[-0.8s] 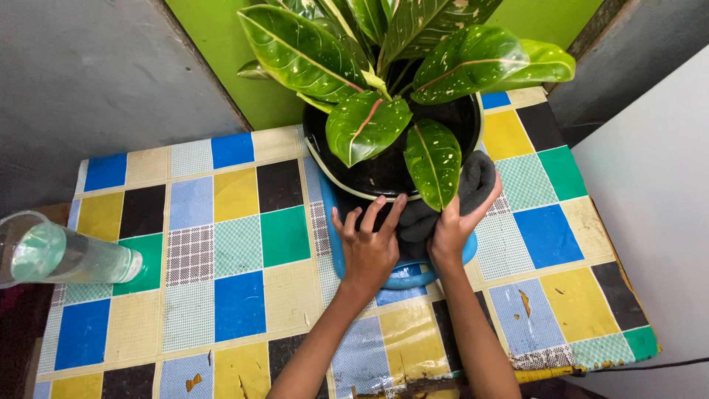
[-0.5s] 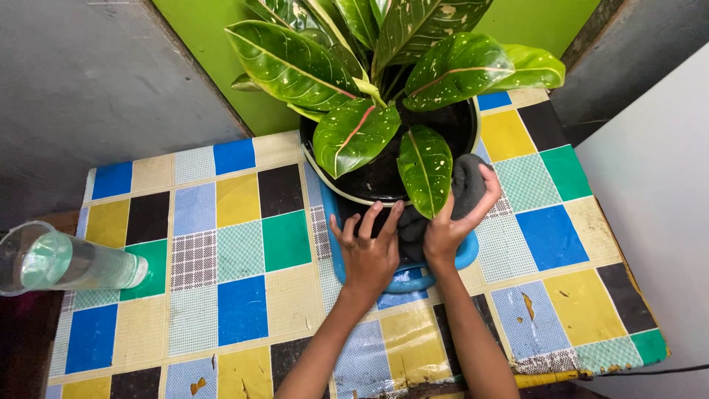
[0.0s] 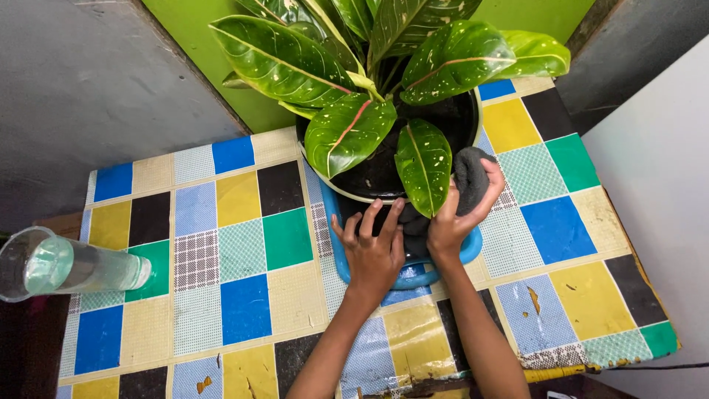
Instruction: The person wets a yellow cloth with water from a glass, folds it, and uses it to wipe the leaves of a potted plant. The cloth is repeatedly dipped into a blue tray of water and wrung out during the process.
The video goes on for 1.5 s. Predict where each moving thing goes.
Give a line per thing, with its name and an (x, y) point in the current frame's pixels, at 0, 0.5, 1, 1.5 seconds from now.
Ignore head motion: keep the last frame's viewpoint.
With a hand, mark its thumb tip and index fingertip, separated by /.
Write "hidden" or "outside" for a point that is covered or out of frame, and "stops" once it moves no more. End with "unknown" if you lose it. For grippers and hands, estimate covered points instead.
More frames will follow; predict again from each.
dark gray cloth: (460, 191) (459, 193) (457, 193) (449, 214)
right hand: (455, 178)/(489, 162) (457, 182)/(490, 165) (451, 182)/(483, 164) (425, 211)/(447, 195)

